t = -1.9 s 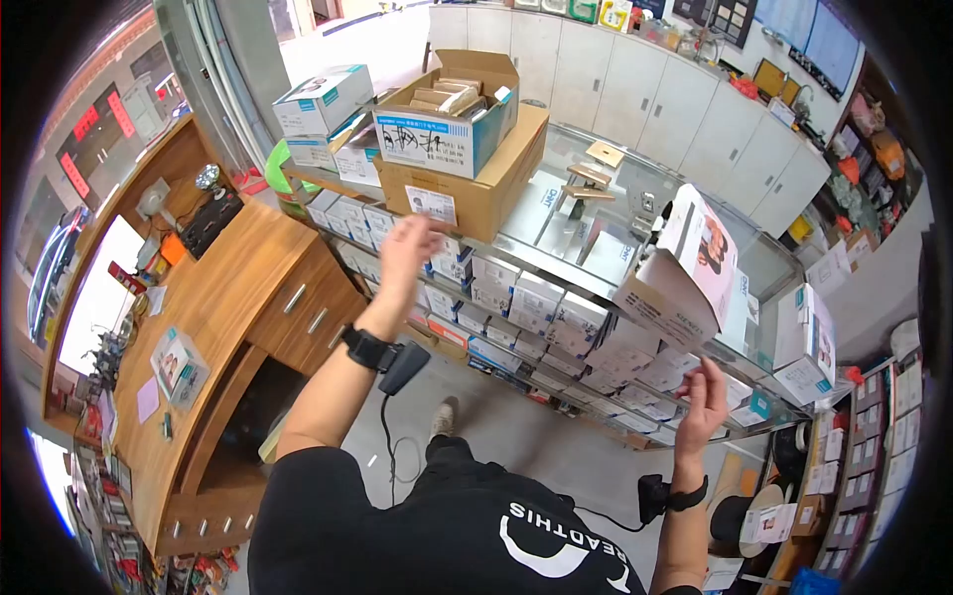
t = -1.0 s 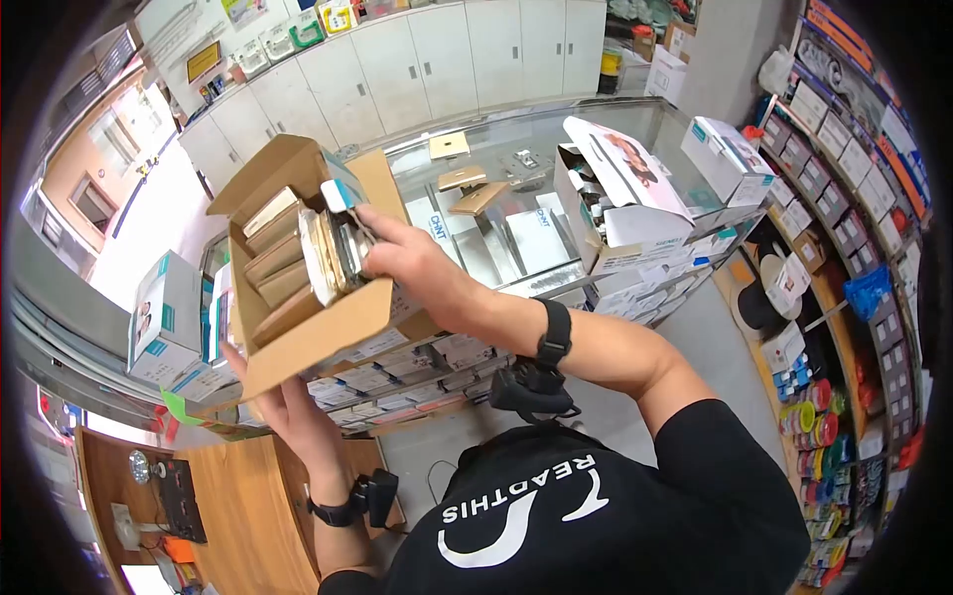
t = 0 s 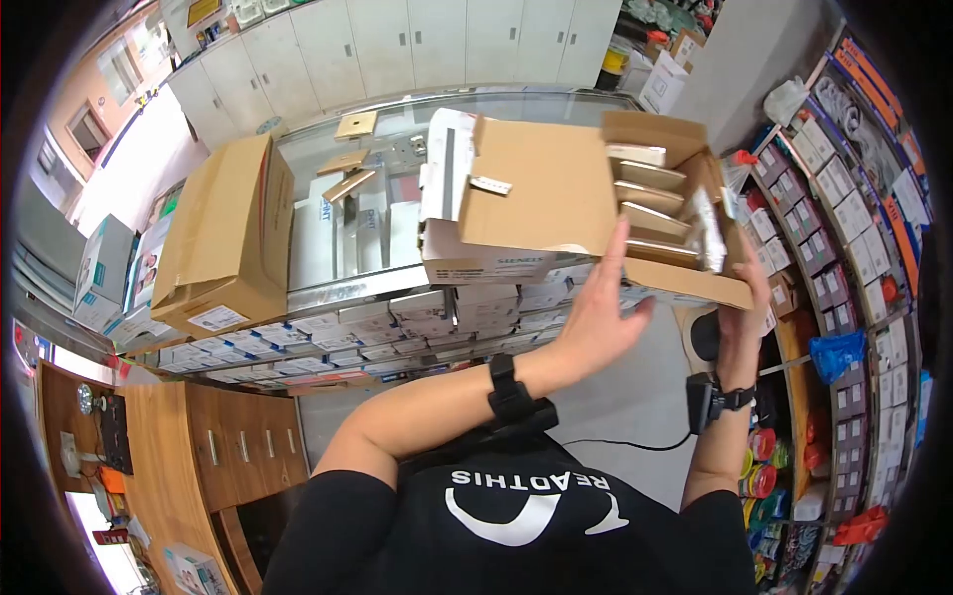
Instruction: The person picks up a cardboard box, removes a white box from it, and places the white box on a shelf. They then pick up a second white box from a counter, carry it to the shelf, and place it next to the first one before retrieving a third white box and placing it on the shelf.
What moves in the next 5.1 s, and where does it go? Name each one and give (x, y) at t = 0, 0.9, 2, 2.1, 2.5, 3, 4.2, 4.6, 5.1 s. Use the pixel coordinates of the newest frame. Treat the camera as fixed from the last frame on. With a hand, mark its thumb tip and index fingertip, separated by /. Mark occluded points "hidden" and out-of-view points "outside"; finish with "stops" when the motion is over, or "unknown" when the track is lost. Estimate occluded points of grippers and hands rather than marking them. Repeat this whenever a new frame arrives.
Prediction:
teal and white box with family photo lid: (663, 211) (615, 206) (636, 185) (637, 185) (630, 190) (631, 182) (618, 183) (610, 182) (598, 182)
left hand: (651, 305)/(623, 217) (594, 210)/(552, 169) (651, 248)/(661, 204) (650, 241)/(661, 198) (630, 230)/(642, 207) (647, 224)/(651, 207) (641, 230)/(641, 214) (620, 236)/(630, 215) (435, 314)/(412, 303)
right hand: (743, 265)/(732, 224) (663, 260)/(659, 231) (663, 234)/(664, 211) (660, 234)/(661, 210) (664, 243)/(670, 234) (687, 200)/(690, 184) (656, 228)/(662, 213) (658, 216)/(665, 206) (664, 261)/(668, 244)

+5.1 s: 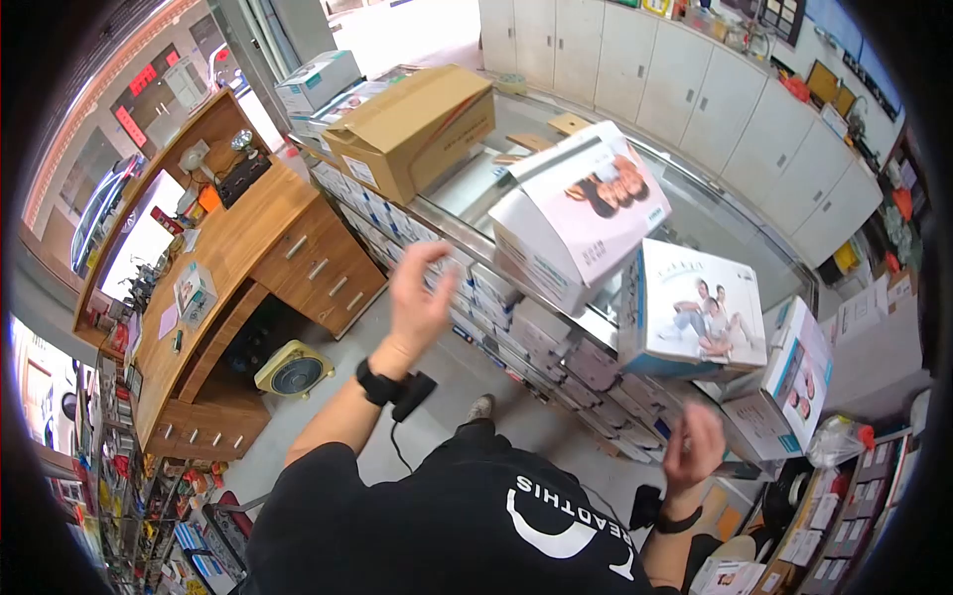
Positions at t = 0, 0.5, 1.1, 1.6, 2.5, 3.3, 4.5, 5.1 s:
brown taped cardboard box: (412, 129) (412, 129) (402, 152) (403, 157) (563, 385) outside outside outside
left hand: (456, 272)/(447, 251) (322, 135)/(328, 133) (323, 165)/(332, 167) (315, 165)/(350, 172) (332, 403)/(395, 364) outside outside outside
right hand: (676, 422)/(689, 409) (456, 231)/(467, 207) (404, 168)/(424, 173) (395, 176)/(424, 202) outside/(519, 556) outside outside outside

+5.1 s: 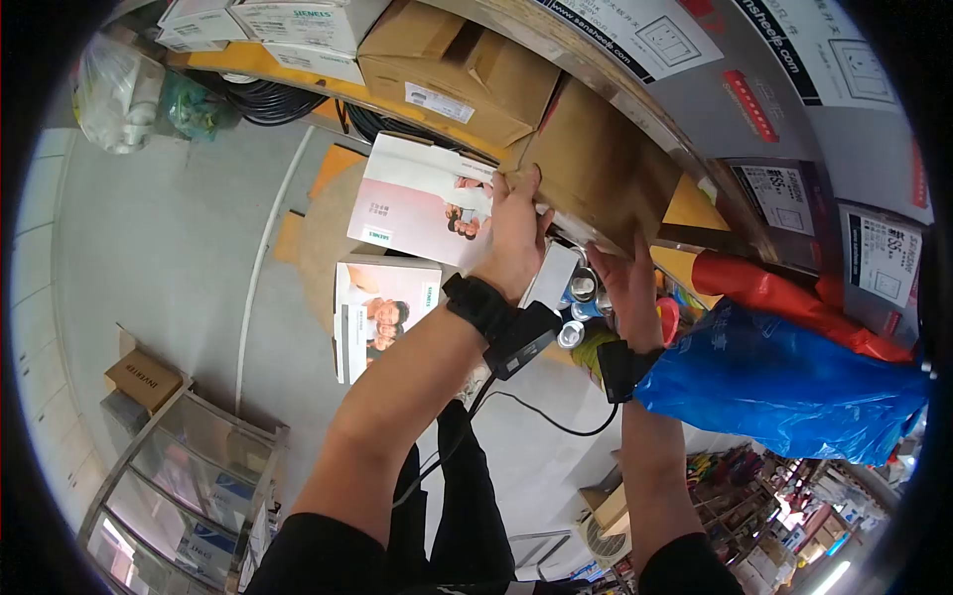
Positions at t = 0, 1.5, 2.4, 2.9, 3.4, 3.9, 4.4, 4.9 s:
brown taped cardboard box: (599, 171) (587, 152) (587, 152) (587, 152) (587, 152) (587, 152) hidden hidden
left hand: (532, 168)/(520, 164) (445, 383)/(437, 400) outside/(382, 594) outside outside outside outside outside
right hand: (639, 230)/(620, 223) (568, 387)/(569, 388) (462, 556)/(473, 545) (434, 581)/(436, 572) (517, 547)/(531, 532) (476, 568)/(482, 559) outside outside

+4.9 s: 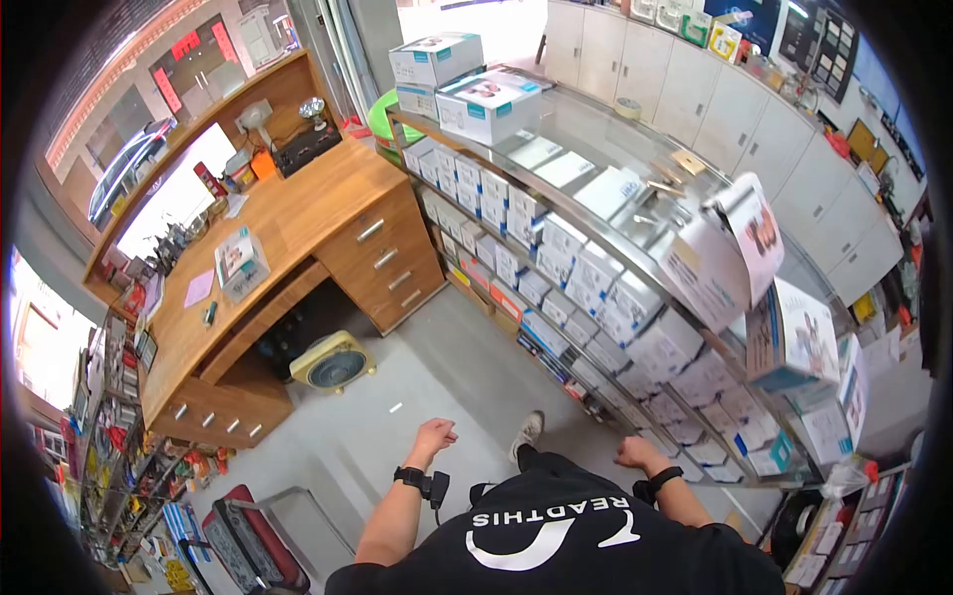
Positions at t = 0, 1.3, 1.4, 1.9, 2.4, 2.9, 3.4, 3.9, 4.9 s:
white Siemens box with family photo and teal stripe: (488, 106) (489, 107) (490, 106) (510, 112) (497, 94) (497, 94) (497, 94) (497, 94) (505, 110)
left hand: (451, 417)/(455, 422) (445, 122)/(442, 106) (445, 117)/(437, 98) (454, 132)/(459, 112) (368, 60)/(375, 56) (402, 43)/(422, 51) (396, 39)/(414, 41) (396, 46)/(412, 51) (475, 98)/(494, 116)
right hand: (618, 459)/(623, 457) (498, 131)/(523, 126) (497, 135)/(523, 126) (514, 151)/(543, 141) (493, 82)/(521, 60) (435, 44)/(455, 60) (426, 39)/(445, 47) (422, 48)/(437, 53) (508, 116)/(519, 135)

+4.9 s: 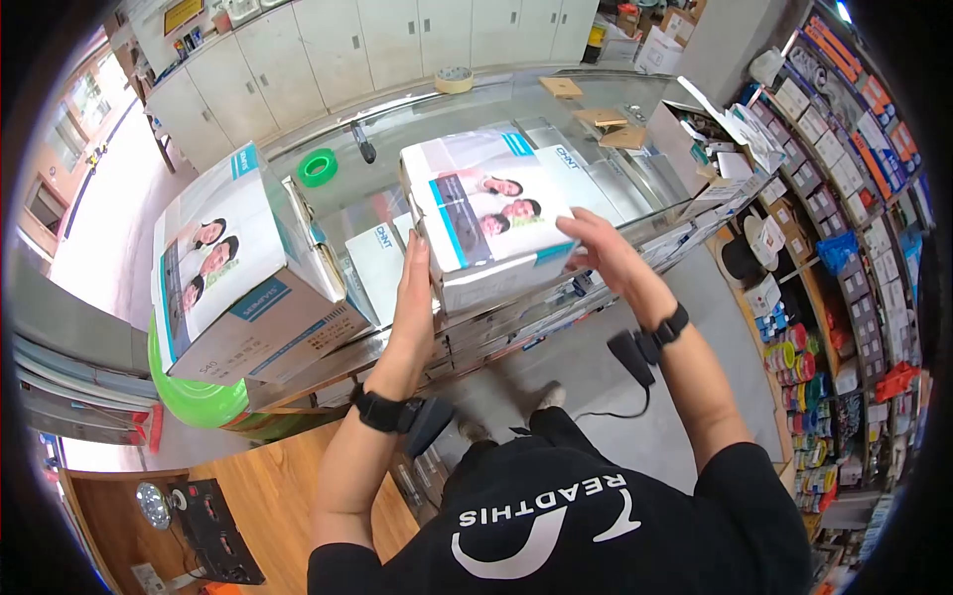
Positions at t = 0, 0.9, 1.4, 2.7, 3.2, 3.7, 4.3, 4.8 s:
white Siemens box with family photo and teal stripe: (488, 211) (785, 335) (829, 359) (844, 313) (834, 293) (821, 282) (817, 275) (818, 273)
left hand: (424, 240)/(427, 236) (777, 373)/(750, 322) (818, 355)/(811, 339) (843, 304)/(834, 304) (831, 287)/(823, 287) (820, 282)/(813, 274) (815, 279)/(810, 270) (815, 273)/(812, 271)
right hand: (563, 217)/(551, 223) (805, 368)/(781, 344) (832, 393)/(830, 385) (851, 327)/(841, 331) (840, 305)/(835, 307) (825, 290)/(821, 290) (820, 280)/(818, 282) (819, 279)/(821, 278)

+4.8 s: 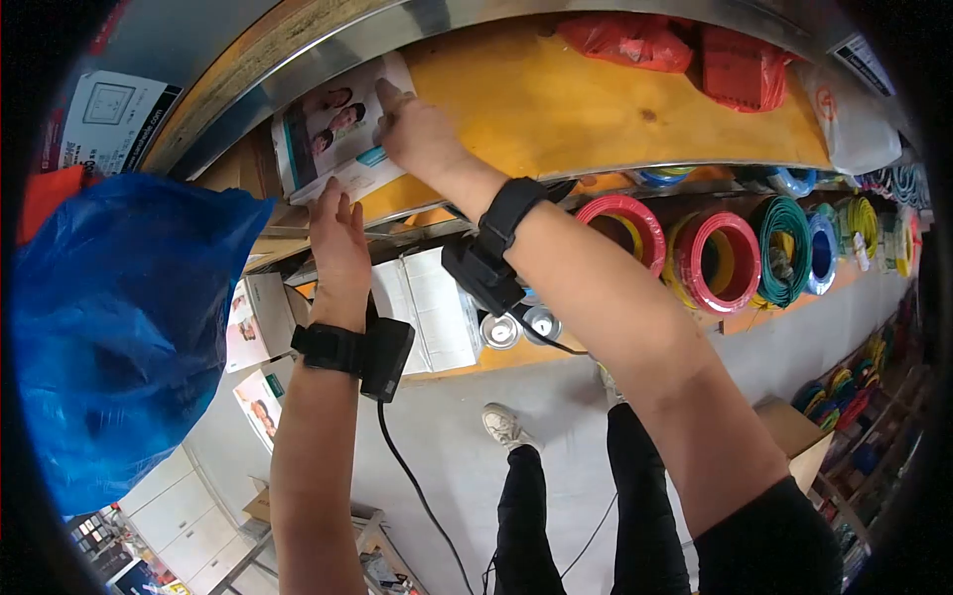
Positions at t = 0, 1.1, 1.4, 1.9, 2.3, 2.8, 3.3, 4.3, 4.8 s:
white Siemens box with family photo and teal stripe: (343, 131) (370, 155) stops
red plastic-wrapped package: (742, 68) (742, 68) (742, 68) (732, 59) (746, 78) (552, 13) outside outside hidden
left hand: (333, 188)/(330, 180) (628, 538)/(625, 543) (645, 541)/(640, 546) (700, 506)/(701, 510) (710, 482)/(708, 482) (664, 456)/(661, 446) (653, 464)/(653, 456) (670, 502)/(659, 488) outside
right hand: (380, 121)/(382, 81) (778, 463)/(783, 454) (800, 371)/(802, 346) (737, 90)/(725, 22) (764, 82)/(756, 35) (567, 18)/outside outside (820, 266)/(823, 259) (864, 424)/(867, 414)

